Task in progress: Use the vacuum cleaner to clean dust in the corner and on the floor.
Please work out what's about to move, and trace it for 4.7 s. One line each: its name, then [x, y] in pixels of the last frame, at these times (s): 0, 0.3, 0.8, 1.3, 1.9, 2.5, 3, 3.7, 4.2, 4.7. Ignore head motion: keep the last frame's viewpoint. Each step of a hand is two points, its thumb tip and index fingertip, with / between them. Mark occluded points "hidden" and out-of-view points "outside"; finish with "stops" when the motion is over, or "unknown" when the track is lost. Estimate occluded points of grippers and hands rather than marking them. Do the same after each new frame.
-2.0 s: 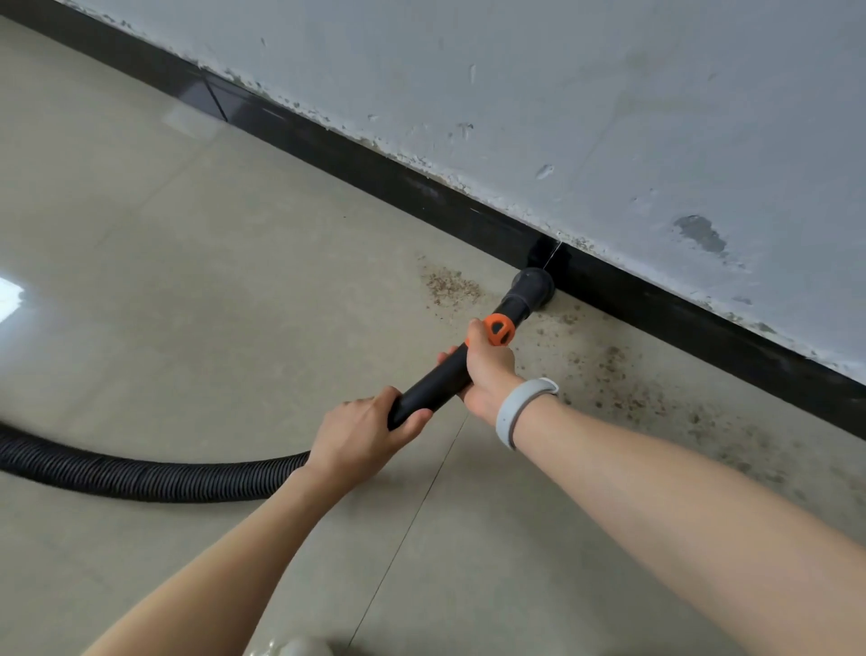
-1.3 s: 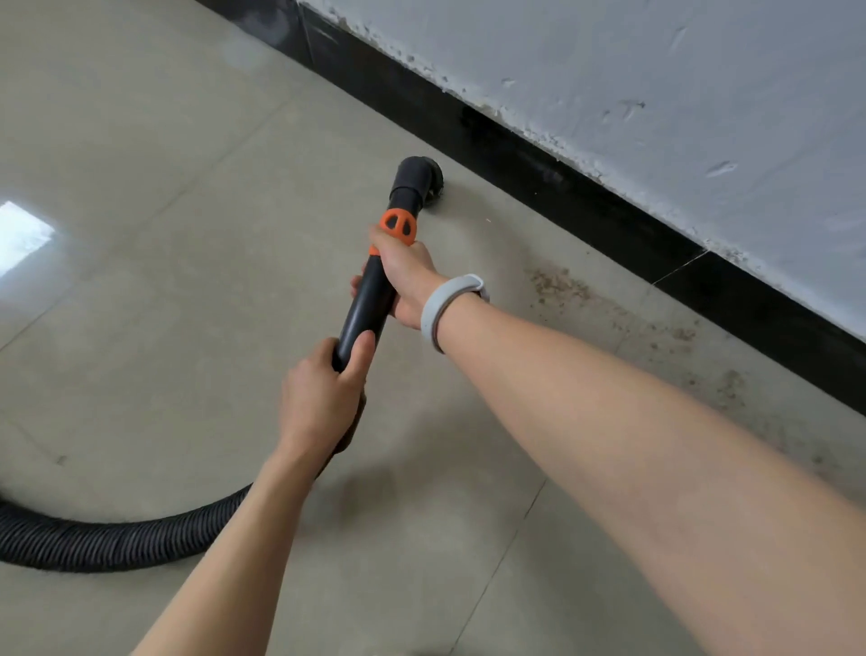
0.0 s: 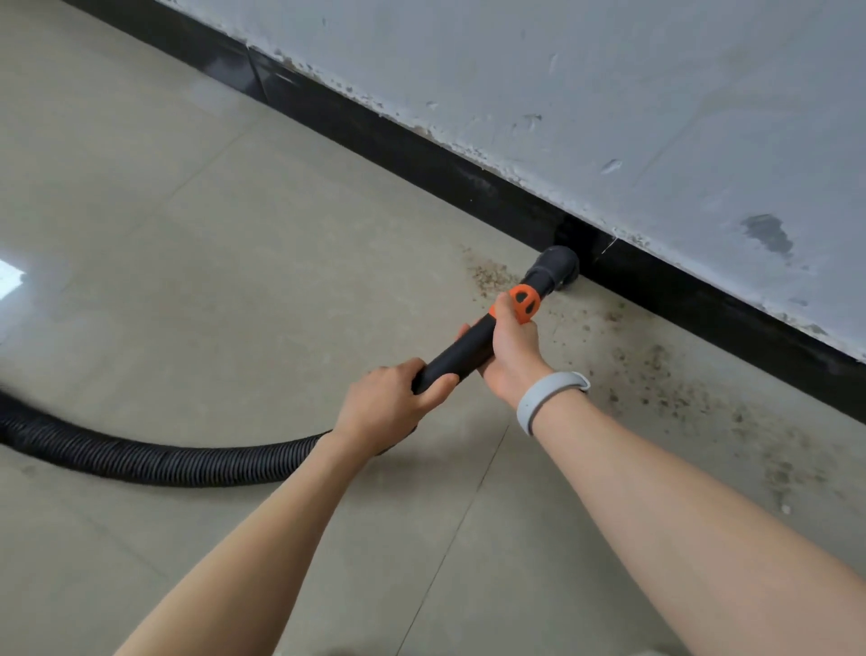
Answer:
black vacuum wand with orange collar, brush nozzle and hose: [472, 349] [303, 345] [288, 314] [364, 346] [454, 387] [460, 348] [485, 370] [499, 359] [460, 361] [355, 373]
left hand: [447, 370]/[416, 392] [289, 372]/[282, 405] [274, 335]/[263, 370] [346, 366]/[330, 399] [436, 407]/[406, 432] [441, 370]/[412, 401] [465, 391]/[432, 413] [472, 384]/[431, 391] [437, 386]/[400, 399] [332, 405]/[306, 433]
right hand: [495, 296]/[492, 312] [303, 278]/[322, 292] [292, 252]/[313, 271] [387, 289]/[399, 304] [483, 331]/[484, 347] [480, 292]/[479, 312] [509, 317]/[505, 334] [522, 313]/[517, 331] [486, 311]/[480, 329] [370, 315]/[372, 332]

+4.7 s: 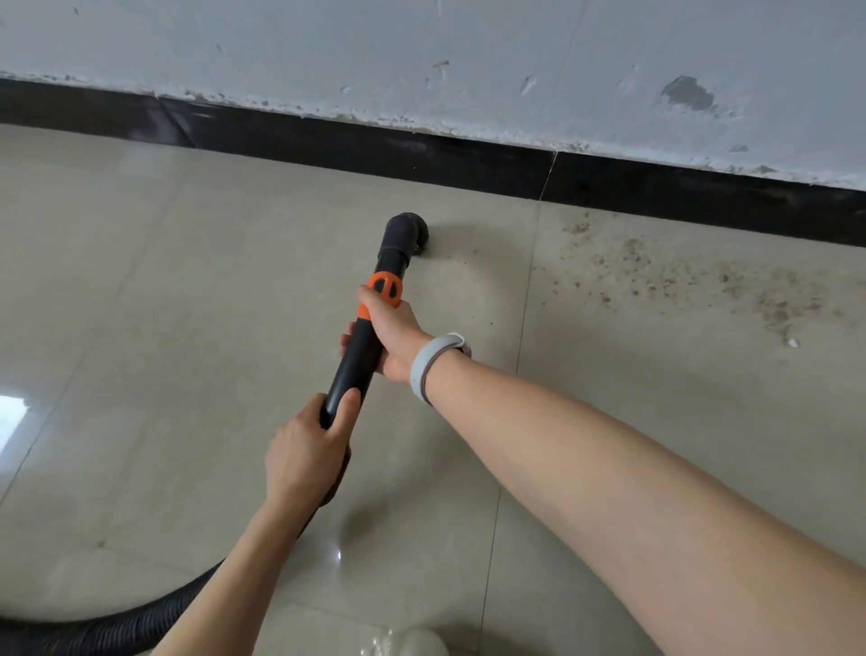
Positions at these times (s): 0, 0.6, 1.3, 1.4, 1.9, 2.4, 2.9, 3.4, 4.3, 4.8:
black vacuum wand with orange collar, brush nozzle and hose: [361, 353] [456, 368] [426, 407] [457, 420] [357, 458] [513, 463] [367, 470] [428, 431] [468, 402] [498, 382]
left hand: [350, 387]/[337, 422] [432, 394]/[406, 422] [406, 447]/[382, 474] [428, 455]/[398, 479] [335, 480]/[314, 528] [486, 474]/[440, 495] [341, 494]/[321, 536] [402, 448]/[368, 485] [448, 423]/[413, 448] [479, 397]/[443, 430]
right hand: [356, 296]/[364, 312] [470, 306]/[464, 331] [444, 325]/[435, 352] [486, 347]/[469, 372] [380, 378]/[384, 397] [557, 409]/[542, 425] [384, 389]/[383, 406] [461, 365]/[450, 381] [491, 334]/[481, 357] [526, 319]/[516, 342]

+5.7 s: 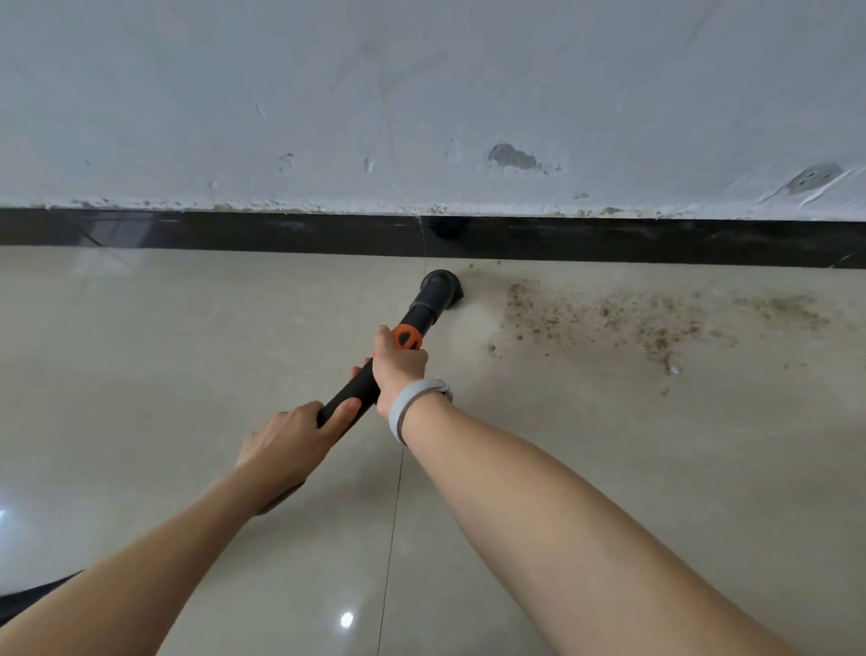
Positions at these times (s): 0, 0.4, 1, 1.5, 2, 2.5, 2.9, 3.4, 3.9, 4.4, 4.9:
black vacuum wand with orange collar, brush nozzle and hose: [371, 379] [395, 397] [362, 425] [452, 360] [575, 346] [606, 341] [469, 362] [445, 399] [454, 397] [477, 382] [451, 423]
left hand: [350, 398]/[322, 436] [376, 422]/[341, 457] [346, 446]/[322, 486] [445, 377]/[411, 402] [575, 360]/[529, 370] [604, 350]/[559, 381] [456, 379]/[447, 432] [432, 415]/[421, 470] [441, 410]/[422, 460] [467, 394]/[447, 444] [434, 441]/[413, 490]
right hand: [379, 332]/[393, 349] [398, 346]/[408, 367] [361, 368]/[384, 382] [463, 313]/[463, 333] [591, 303]/[580, 324] [617, 291]/[603, 315] [470, 299]/[471, 322] [450, 338]/[448, 363] [467, 334]/[460, 362] [490, 320]/[484, 347] [456, 364]/[456, 381]

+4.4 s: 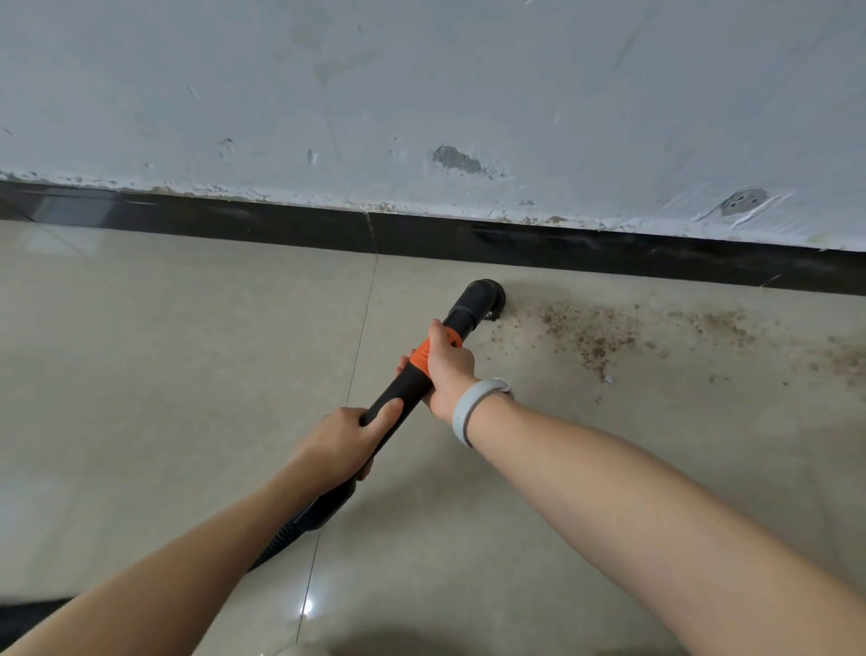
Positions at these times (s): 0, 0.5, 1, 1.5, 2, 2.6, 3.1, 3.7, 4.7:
black vacuum wand with orange collar, brush nozzle and hose: [410, 385] [381, 425] [304, 496] [401, 463] [399, 426] [487, 473] [504, 431] [437, 399] [496, 399]
left hand: [397, 397]/[374, 447] [361, 443]/[336, 492] [288, 517]/[258, 583] [385, 485]/[348, 520] [380, 443]/[354, 482] [468, 488]/[431, 497] [483, 444]/[445, 456] [421, 413]/[393, 444] [480, 408]/[448, 431]
right hand: [428, 323]/[421, 350] [391, 366]/[391, 383] [317, 429]/[318, 446] [425, 399]/[419, 424] [420, 363]/[420, 384] [524, 418]/[507, 439] [534, 381]/[519, 399] [460, 341]/[456, 360] [525, 346]/[515, 368]

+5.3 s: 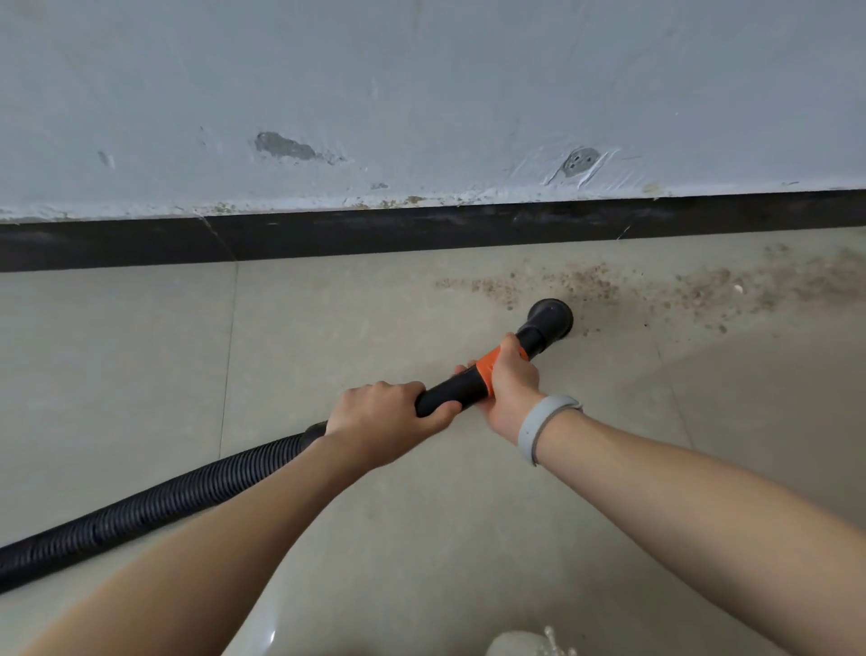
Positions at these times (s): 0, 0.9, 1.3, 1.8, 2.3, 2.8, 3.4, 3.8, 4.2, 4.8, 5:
black vacuum wand with orange collar, brush nozzle and hose: [468, 387] [365, 377] [443, 354] [480, 329] [360, 364] [409, 446] [312, 523] [270, 554] [283, 541] [347, 471] [435, 431]
left hand: [450, 399]/[409, 416] [346, 391]/[312, 422] [431, 365]/[397, 388] [468, 343]/[428, 350] [346, 381]/[312, 411] [396, 467]/[352, 471] [289, 547]/[241, 576] [247, 580]/[202, 609] [262, 572]/[216, 612] [336, 492]/[297, 527] [427, 451]/[385, 479]
right hand: [498, 336]/[484, 355] [386, 319]/[384, 339] [467, 301]/[459, 321] [495, 281]/[485, 301] [379, 306]/[374, 326] [454, 396]/[444, 415] [373, 435]/[369, 452] [330, 455]/[323, 483] [329, 439]/[321, 469] [386, 383]/[383, 408] [467, 358]/[462, 384]

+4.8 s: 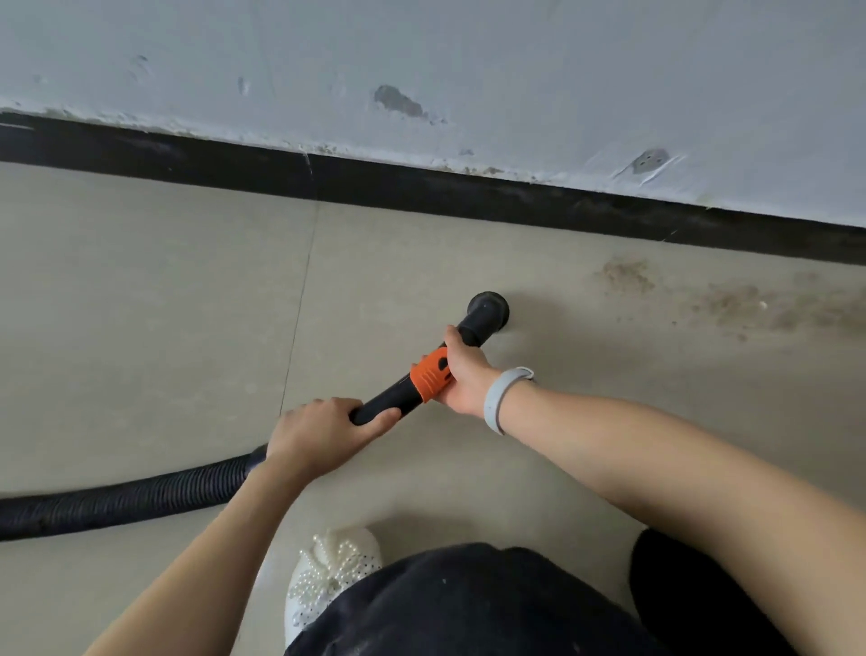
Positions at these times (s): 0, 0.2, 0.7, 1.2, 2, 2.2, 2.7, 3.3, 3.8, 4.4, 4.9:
black vacuum wand with orange collar, brush nozzle and hose: [406, 394] [484, 375] [579, 398] [648, 399] [545, 352] [574, 345] [630, 352] [569, 336] [621, 320] [523, 335] [580, 338]
left hand: [401, 405]/[361, 430] [481, 386]/[439, 405] [587, 405]/[548, 416] [652, 406]/[605, 409] [552, 357]/[520, 383] [582, 352]/[547, 373] [633, 361]/[592, 371] [577, 343]/[548, 371] [622, 329]/[585, 347] [527, 345]/[496, 372] [583, 351]/[538, 359]
right hand: [448, 327]/[438, 349] [520, 318]/[508, 342] [611, 347]/[591, 367] [676, 356]/[666, 374] [572, 286]/[556, 311] [602, 288]/[584, 314] [652, 302]/[649, 319] [589, 273]/[576, 295] [637, 275]/[631, 292] [537, 275]/[530, 294] [606, 288]/[595, 309]

